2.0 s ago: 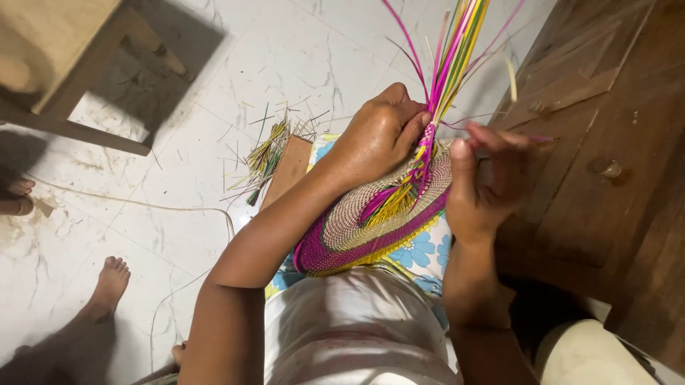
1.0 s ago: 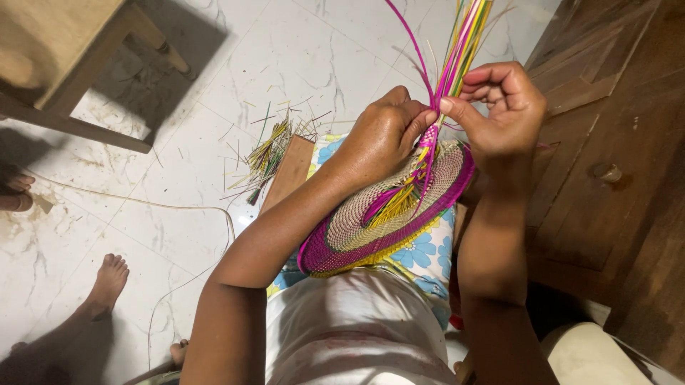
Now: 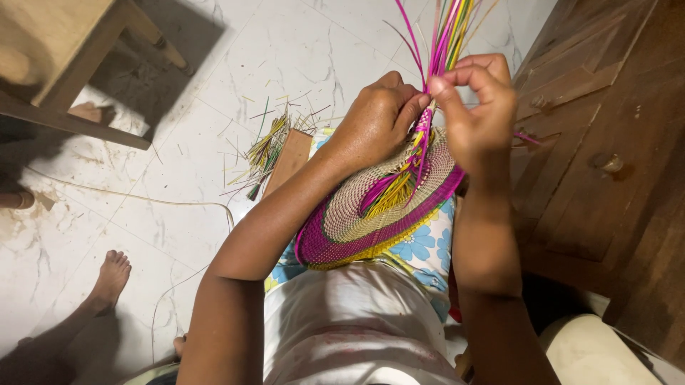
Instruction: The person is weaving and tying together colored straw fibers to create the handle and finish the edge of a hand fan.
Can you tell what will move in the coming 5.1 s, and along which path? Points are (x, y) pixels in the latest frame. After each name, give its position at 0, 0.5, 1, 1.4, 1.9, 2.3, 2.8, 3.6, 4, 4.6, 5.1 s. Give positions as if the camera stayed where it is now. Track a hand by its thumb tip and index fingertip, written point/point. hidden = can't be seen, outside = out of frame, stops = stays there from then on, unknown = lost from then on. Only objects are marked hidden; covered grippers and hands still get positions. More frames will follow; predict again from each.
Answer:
woven multicolored straw hand fan: (387, 194) (389, 194) (390, 197) (390, 195) (389, 195) (387, 196) (390, 197) (393, 196) (393, 196) (393, 204) (386, 209)
left hand: (425, 97)/(410, 121) (423, 129)/(420, 122) (435, 130)/(432, 122) (432, 128)/(423, 117) (432, 130)/(429, 115) (422, 129)/(430, 114) (428, 116)/(426, 117) (429, 110)/(431, 120) (420, 117)/(434, 109) (426, 126)/(436, 124) (440, 134)/(450, 136)
right hand: (435, 79)/(440, 90) (448, 75)/(453, 87) (461, 78)/(461, 87) (501, 133)/(509, 141) (463, 99)/(451, 80) (433, 126)/(440, 105) (459, 117)/(453, 118) (463, 100)/(450, 91) (447, 122)/(446, 94) (442, 140)/(443, 148) (437, 149)/(438, 146)

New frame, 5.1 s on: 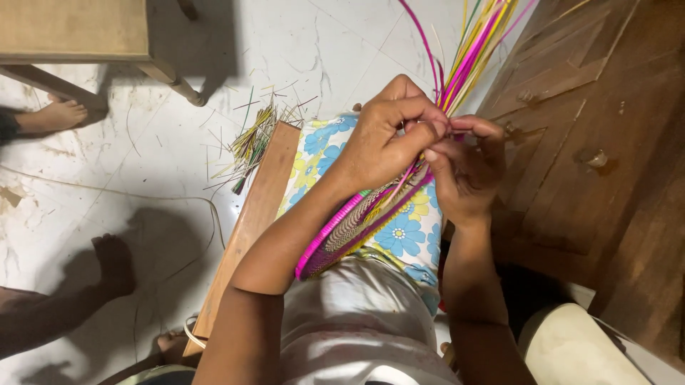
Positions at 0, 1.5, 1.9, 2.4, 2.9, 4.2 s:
woven multicolored straw hand fan: (380, 205) (386, 198) (385, 199) (386, 197) (378, 196) (394, 185)
left hand: (436, 128)/(447, 130) (437, 118)/(439, 113) (436, 130)/(437, 114) (439, 123)/(428, 115) (425, 113)/(419, 109) (424, 104)/(423, 104)
right hand: (432, 144)/(433, 141) (442, 126)/(444, 124) (431, 143)/(431, 147) (402, 198)/(402, 203) (424, 148)/(434, 129) (475, 111)/(495, 83)

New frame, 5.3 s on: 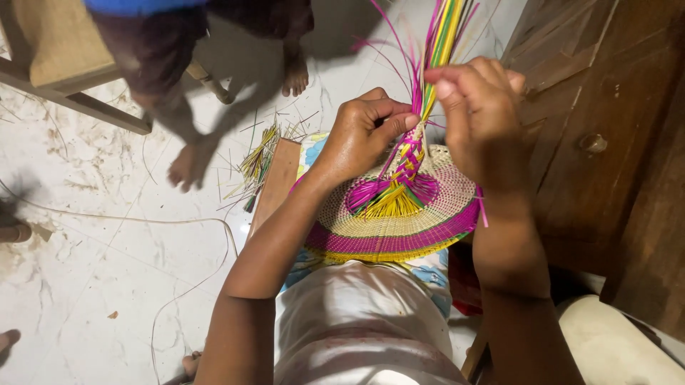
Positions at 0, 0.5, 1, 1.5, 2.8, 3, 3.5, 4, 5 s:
woven multicolored straw hand fan: (394, 194) (396, 194) (393, 196) (401, 198) (404, 201) (405, 204) (423, 224) (417, 214) (384, 196)
left hand: (414, 119)/(417, 117) (420, 121)/(421, 116) (415, 121)/(419, 117) (424, 129)/(425, 128) (427, 130)/(411, 134) (427, 131)/(415, 132) (449, 162)/(432, 158) (428, 131)/(429, 119) (402, 122)/(400, 112)
right hand: (443, 84)/(425, 79) (421, 115)/(440, 119) (372, 226)/(389, 231) (431, 152)/(445, 142) (507, 173)/(492, 162) (433, 169)/(429, 150) (413, 196)/(425, 141) (408, 140)/(433, 109) (378, 127)/(397, 108)

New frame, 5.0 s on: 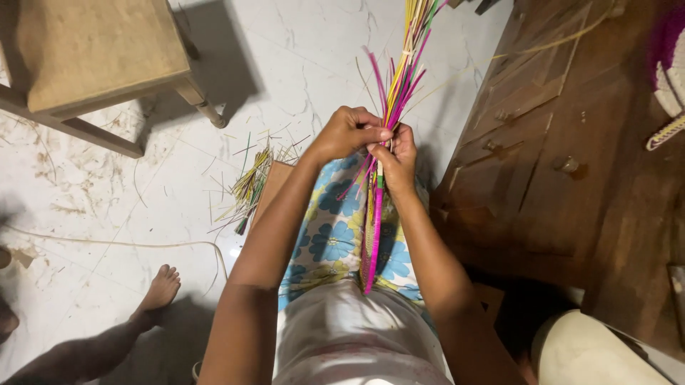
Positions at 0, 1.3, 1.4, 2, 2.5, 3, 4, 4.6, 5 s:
left hand: (389, 138)/(387, 130) (400, 133)/(403, 131) (401, 132)/(404, 130) (401, 132)/(394, 133) (389, 134)/(384, 134) (380, 131)/(378, 133) (381, 123)/(370, 130) stops
right hand: (367, 144)/(384, 126) (433, 125)/(439, 112) (438, 114)/(441, 99) (360, 179)/(361, 176) (384, 150)/(406, 138) (382, 144)/(400, 134) (397, 107)/(400, 108) (405, 110)/(406, 110) (394, 111)/(398, 92)

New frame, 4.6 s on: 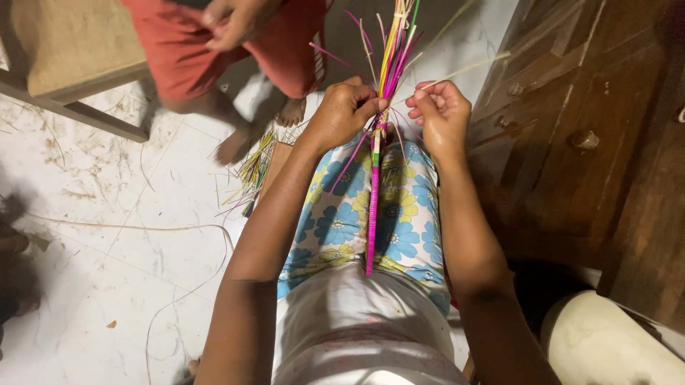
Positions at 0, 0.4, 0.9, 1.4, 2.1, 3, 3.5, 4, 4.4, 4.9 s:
woven multicolored straw hand fan: (375, 190) (376, 190) (373, 193) (374, 191) (361, 186) (386, 185) (379, 187) (390, 190) stops
left hand: (387, 104)/(376, 111) (389, 101)/(378, 114) (390, 109)/(373, 112) (385, 112)/(373, 108) (378, 105)/(376, 101) (402, 103)/(403, 101) (397, 111)/(398, 101) (406, 122)/(406, 108) (406, 109)/(400, 111) (412, 112)/(398, 116)
right hand: (417, 90)/(418, 89) (405, 91)/(409, 70) (389, 159)/(394, 148) (396, 93)/(396, 96) (370, 129)/(384, 124) (417, 30)/(420, 8) (385, 173)/(390, 170) (417, 102)/(414, 104) (414, 76)/(424, 57) (424, 141)/(425, 132)

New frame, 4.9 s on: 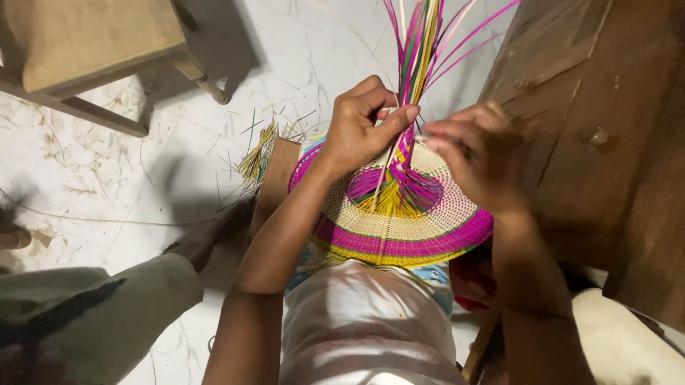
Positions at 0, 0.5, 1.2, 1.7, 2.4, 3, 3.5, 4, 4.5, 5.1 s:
woven multicolored straw hand fan: (394, 192) (404, 196) (417, 212) (429, 217) (387, 191) (384, 192) stops
left hand: (416, 109)/(402, 113) (423, 114)/(409, 124) (448, 140)/(421, 135) (450, 131)/(431, 117) (411, 106)/(394, 113) (396, 117)/(396, 109) (395, 109)/(399, 106) (390, 106)/(392, 109) (386, 113)/(387, 113) (385, 101)/(375, 118)
right hand: (429, 139)/(429, 129) (443, 124)/(444, 123) (413, 157)/(425, 138) (420, 144)/(424, 105) (398, 108)/(408, 97) (384, 127)/(398, 99) (413, 95)/(404, 76) (390, 151)/(390, 144) (399, 137)/(399, 129) (409, 126)/(406, 119)

